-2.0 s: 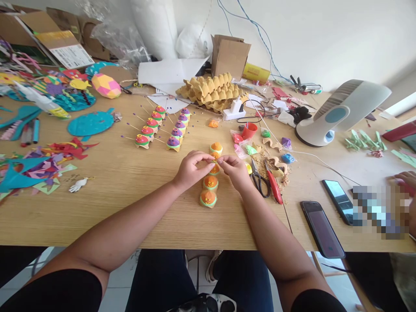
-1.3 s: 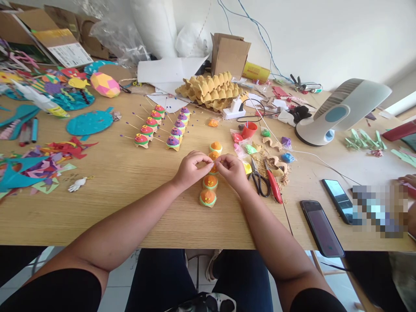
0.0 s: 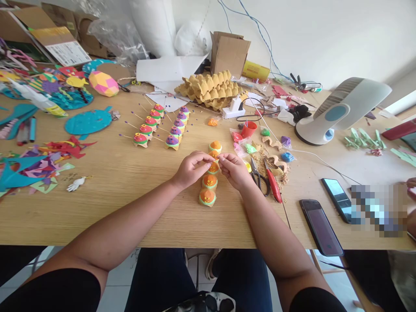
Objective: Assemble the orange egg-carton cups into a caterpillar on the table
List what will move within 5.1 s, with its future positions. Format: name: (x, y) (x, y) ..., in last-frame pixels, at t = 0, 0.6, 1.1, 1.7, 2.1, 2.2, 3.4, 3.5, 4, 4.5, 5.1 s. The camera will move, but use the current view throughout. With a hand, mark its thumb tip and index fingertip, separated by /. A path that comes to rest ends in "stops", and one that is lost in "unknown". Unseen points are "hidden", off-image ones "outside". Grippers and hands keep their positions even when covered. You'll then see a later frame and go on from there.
left hand: (210, 164)/(214, 162) (210, 163)/(214, 162) (206, 157)/(209, 154) (208, 159)/(209, 158) stops

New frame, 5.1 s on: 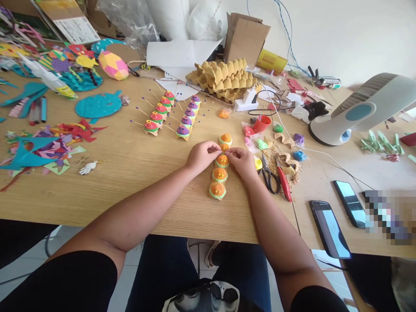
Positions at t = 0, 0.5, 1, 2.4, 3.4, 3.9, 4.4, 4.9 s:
right hand: (225, 152)/(225, 154) (225, 153)/(226, 154) (228, 151)/(229, 152) (235, 154)/(229, 152) (238, 155)/(231, 153) (241, 159)/(237, 158) (236, 165)/(237, 168) (240, 185)/(238, 187)

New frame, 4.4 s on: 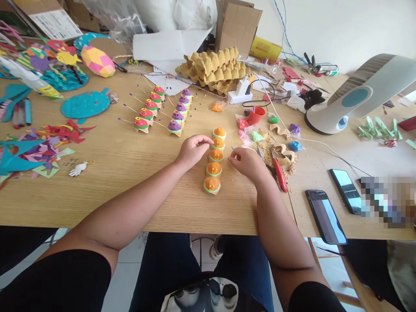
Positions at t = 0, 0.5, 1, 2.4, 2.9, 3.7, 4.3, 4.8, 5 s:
thin yellow clay strand: hidden hidden (235, 176) (221, 149) (224, 152) (224, 152) (211, 140) stops
left hand: (207, 145)/(213, 144) (207, 146)/(213, 145) (207, 145)/(212, 144) (217, 148)/(216, 146) (220, 151)/(218, 151) (221, 154)/(221, 153) (209, 138)/(207, 140) stops
right hand: (231, 159)/(232, 162) (235, 179)/(234, 180) (236, 177)/(236, 180) (242, 130)/(222, 127) (242, 133)/(222, 126) unknown

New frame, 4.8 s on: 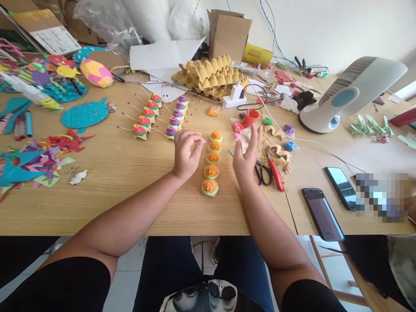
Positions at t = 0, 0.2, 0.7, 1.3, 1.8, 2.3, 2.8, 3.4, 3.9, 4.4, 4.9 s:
thin yellow clay strand: (205, 141) (206, 143) (204, 142) (208, 144) (210, 148) (217, 147) stops
left hand: (202, 141)/(203, 143) (205, 142)/(203, 144) (203, 140)/(201, 145) (207, 143)/(206, 155) (209, 144)/(210, 152) (214, 149)/(213, 147) (209, 147)/(210, 145) stops
right hand: (239, 142)/(250, 124) (240, 142)/(250, 124) (238, 142)/(239, 129) (215, 150)/(216, 142) (211, 153)/(211, 152) (221, 146)/(220, 151) (224, 144)/(223, 148) (220, 145)/(218, 149) (222, 144)/(222, 145) stops

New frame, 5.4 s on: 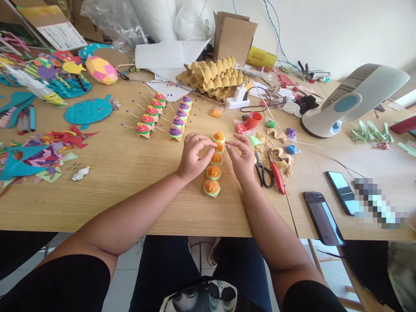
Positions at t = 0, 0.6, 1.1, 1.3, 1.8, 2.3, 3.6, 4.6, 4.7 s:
right hand: (227, 144)/(226, 145) (224, 145)/(224, 146) (230, 143)/(229, 146) (230, 143)/(228, 148) (225, 144)/(226, 148) (228, 143)/(226, 150) (222, 147)/(221, 158) stops

